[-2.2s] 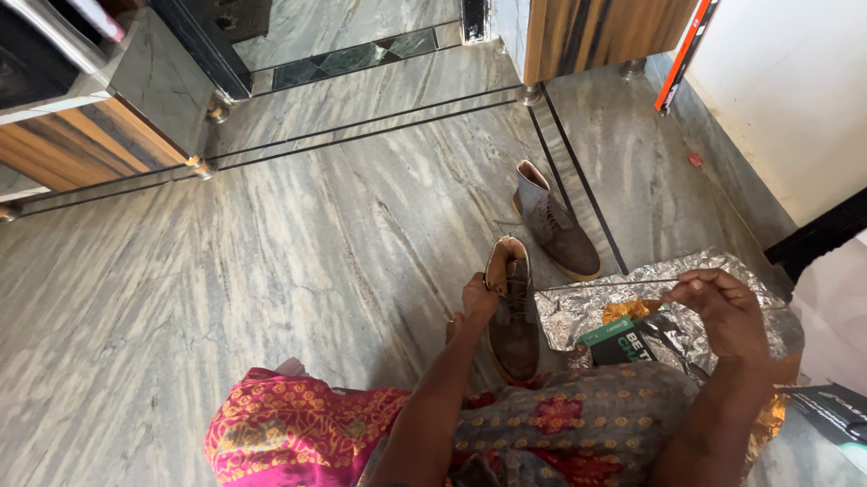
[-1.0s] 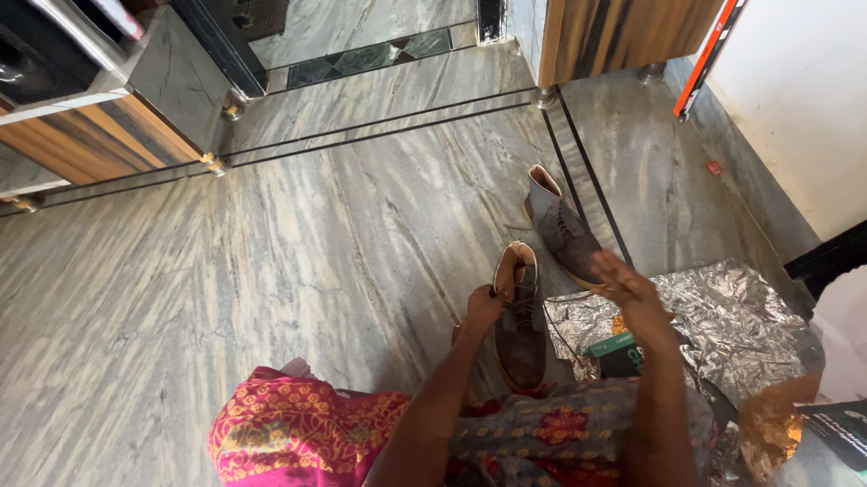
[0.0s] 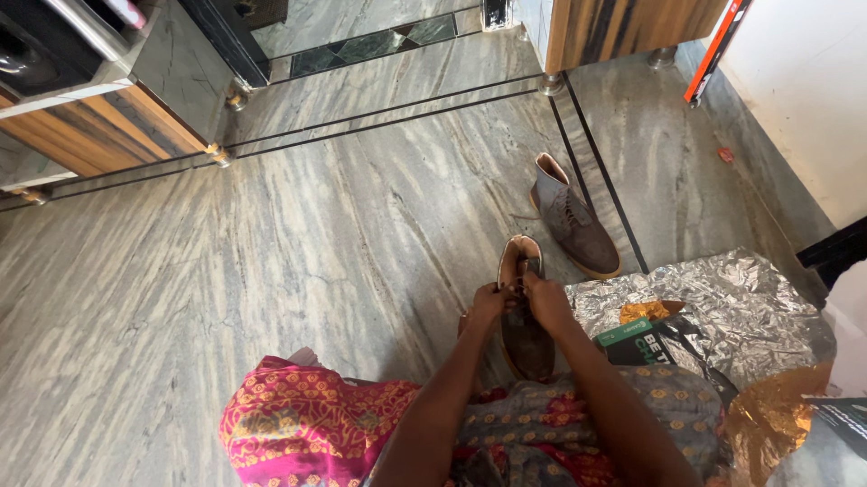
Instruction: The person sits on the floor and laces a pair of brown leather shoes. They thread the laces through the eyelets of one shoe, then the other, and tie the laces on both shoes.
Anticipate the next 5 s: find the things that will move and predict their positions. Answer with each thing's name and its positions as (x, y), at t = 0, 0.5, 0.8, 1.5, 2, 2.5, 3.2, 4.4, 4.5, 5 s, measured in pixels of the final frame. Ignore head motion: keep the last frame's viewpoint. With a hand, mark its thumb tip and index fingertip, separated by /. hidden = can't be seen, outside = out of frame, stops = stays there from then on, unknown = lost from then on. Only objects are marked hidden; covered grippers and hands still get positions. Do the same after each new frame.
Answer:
brown leather boot: (526, 314) (526, 313) (525, 312) (524, 313) (524, 313) (524, 313) (524, 313) (523, 308) (532, 306) (544, 313)
brown shoelace: (522, 292) (520, 293) (520, 292) (501, 290) (499, 292) (502, 292) (497, 296) (538, 279) (541, 281) (554, 296)
left hand: (515, 282)/(516, 288) (516, 286)/(515, 290) (515, 294)/(516, 289) (395, 298)/(393, 293) (354, 314)/(362, 308) (355, 299)/(363, 297) (402, 270)/(400, 265) (547, 263)/(542, 255) (548, 278)/(549, 271) (552, 283)/(546, 277)
right hand: (527, 287)/(529, 285) (524, 290)/(521, 288) (525, 289)/(521, 287) (555, 291)/(550, 280) (600, 320)/(599, 316) (591, 322)/(591, 324) (649, 261)/(644, 244) (540, 290)/(543, 274) (552, 277)/(552, 271) (567, 286)/(557, 288)

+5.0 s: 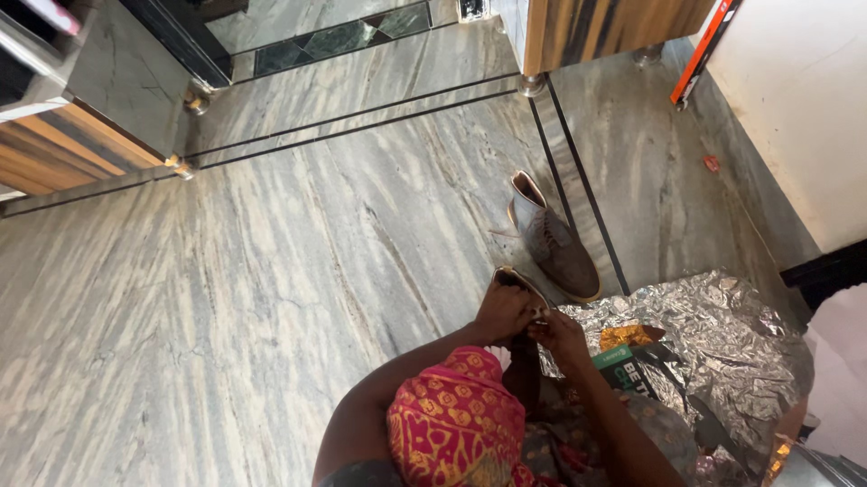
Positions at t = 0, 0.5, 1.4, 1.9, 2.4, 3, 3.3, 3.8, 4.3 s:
brown shoelace: (536, 318) (535, 321) (538, 327) (533, 329) (563, 326) (541, 324) (510, 322) (499, 317) (500, 315)
left hand: (533, 312)/(527, 304) (530, 316)/(528, 310) (492, 312)/(496, 305) (497, 318)/(493, 309) (507, 332)/(489, 289) (495, 309)/(486, 291) (494, 312)/(484, 308) (495, 314)/(489, 317) (496, 321)/(494, 314)
right hand: (549, 312)/(539, 314) (543, 314)/(540, 309) (558, 322)/(550, 322) (552, 332)/(549, 312) (659, 352)/(640, 335) (580, 337)/(570, 316) (510, 321)/(510, 315) (502, 314)/(505, 312) (501, 318)/(499, 306)

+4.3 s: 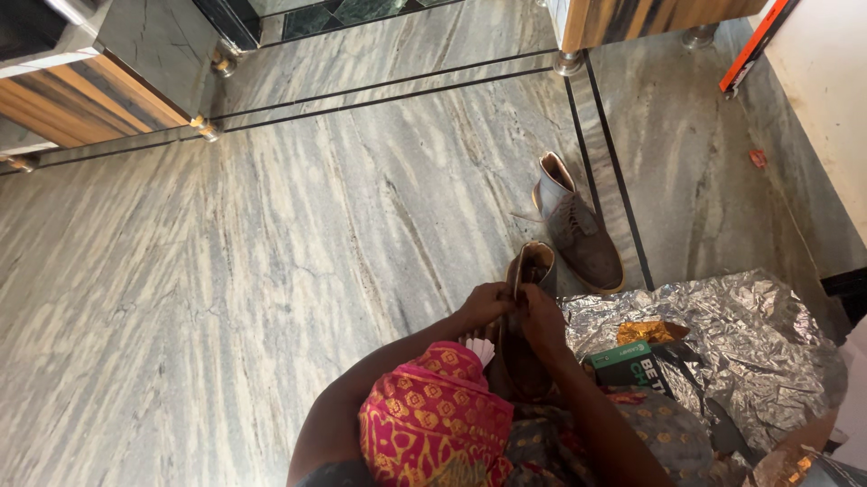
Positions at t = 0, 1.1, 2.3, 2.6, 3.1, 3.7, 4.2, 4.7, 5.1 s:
brown shoelace: (518, 300) (502, 293) (510, 293) (510, 287) (526, 267) (570, 296) (554, 298) (561, 310) (558, 309)
left hand: (513, 306)/(512, 298) (379, 291)/(379, 288) (487, 286)/(487, 284) (491, 264)/(494, 276) (507, 244)/(517, 238) (575, 288)/(567, 280) (550, 295)/(546, 289) stops
right hand: (519, 303)/(518, 291) (624, 333)/(616, 331) (574, 298)/(573, 274) (538, 292)/(536, 278) (569, 289)/(565, 285) (562, 288)/(563, 283) (560, 292)/(553, 283) (557, 291)/(551, 285) (555, 292)/(547, 287)

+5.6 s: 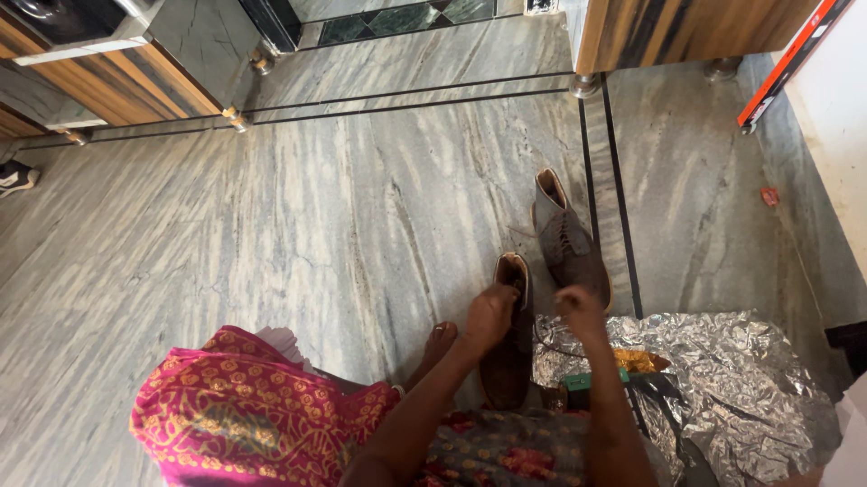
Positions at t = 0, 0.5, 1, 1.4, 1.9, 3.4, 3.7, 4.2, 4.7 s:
brown shoelace: (538, 308) (556, 299) (531, 315) (544, 326) (545, 330) (501, 311) (506, 311) (496, 304) (508, 304)
left hand: (512, 297)/(515, 293) (492, 302)/(492, 296) (491, 302)/(495, 294) (485, 300)/(487, 291) (506, 322)/(496, 304) (494, 306)/(496, 298) (481, 314)/(487, 310) (438, 313)/(451, 309) (443, 324)/(451, 324)
right hand: (560, 299)/(559, 296) (632, 292)/(628, 293) (536, 334)/(540, 310) (587, 362)/(578, 349) (608, 376)/(599, 364) (502, 311)/(503, 304) (522, 310)/(516, 284) (542, 303)/(541, 288) (548, 310)/(550, 304)

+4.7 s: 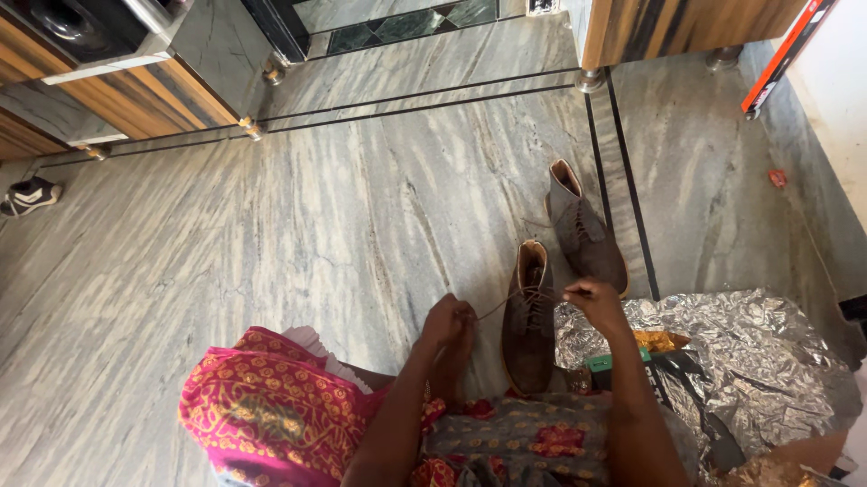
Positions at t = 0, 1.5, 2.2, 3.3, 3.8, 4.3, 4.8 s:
brown leather boot: (530, 319) (530, 319) (530, 319) (530, 319) (517, 311) (501, 331) (437, 300)
brown shoelace: (526, 292) (538, 288) (530, 285) (517, 273) (507, 275) (501, 306) (450, 278)
left hand: (463, 316)/(472, 315) (526, 280)/(528, 274) (476, 287)/(481, 288) (422, 255)/(430, 256) (463, 267)/(465, 275) (464, 275)/(467, 285) (390, 272)/(404, 281)
right hand: (565, 296)/(567, 291) (558, 292)/(558, 287) (573, 299)/(573, 301) (555, 310)/(565, 294) (508, 321)/(557, 298) (525, 311)/(550, 316) (490, 258)/(509, 252)

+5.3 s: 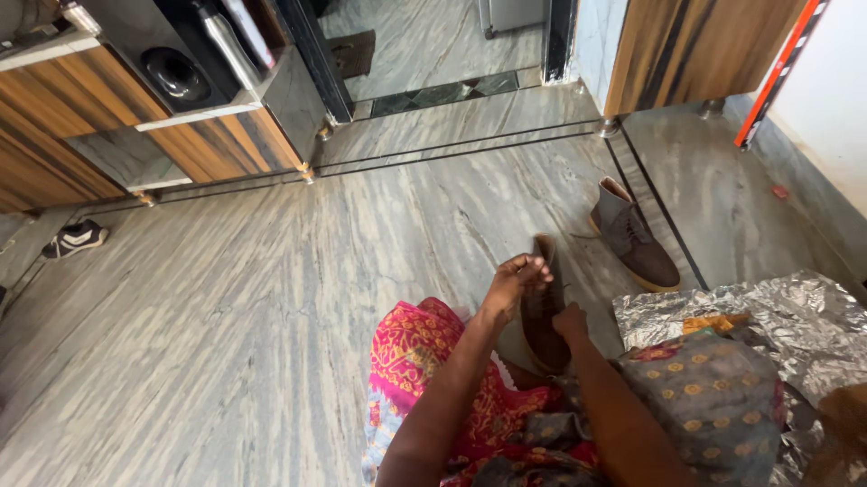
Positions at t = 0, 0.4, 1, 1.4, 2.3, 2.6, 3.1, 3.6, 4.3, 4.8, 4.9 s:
brown shoelace: (547, 296) (540, 276) (546, 285) (548, 296) (573, 272) (573, 275) (559, 286) (555, 287) stops
left hand: (539, 257)/(540, 266) (508, 261)/(511, 261) (541, 282)/(535, 269) (544, 281)/(536, 273) (568, 283)/(568, 290) (567, 274)/(568, 263) (563, 273)/(567, 272) (547, 276)/(551, 266) (494, 281)/(484, 273) (546, 283)/(540, 262) (545, 282)/(540, 266)
right hand: (551, 306)/(568, 301) (564, 278)/(581, 248) (559, 294)/(558, 294) (557, 316)/(554, 318) (603, 277)/(606, 284) (586, 285)/(589, 288) (565, 290)/(559, 272) (563, 293)/(557, 295) (608, 288)/(609, 274) (557, 289)/(560, 274) (558, 284)/(560, 277)

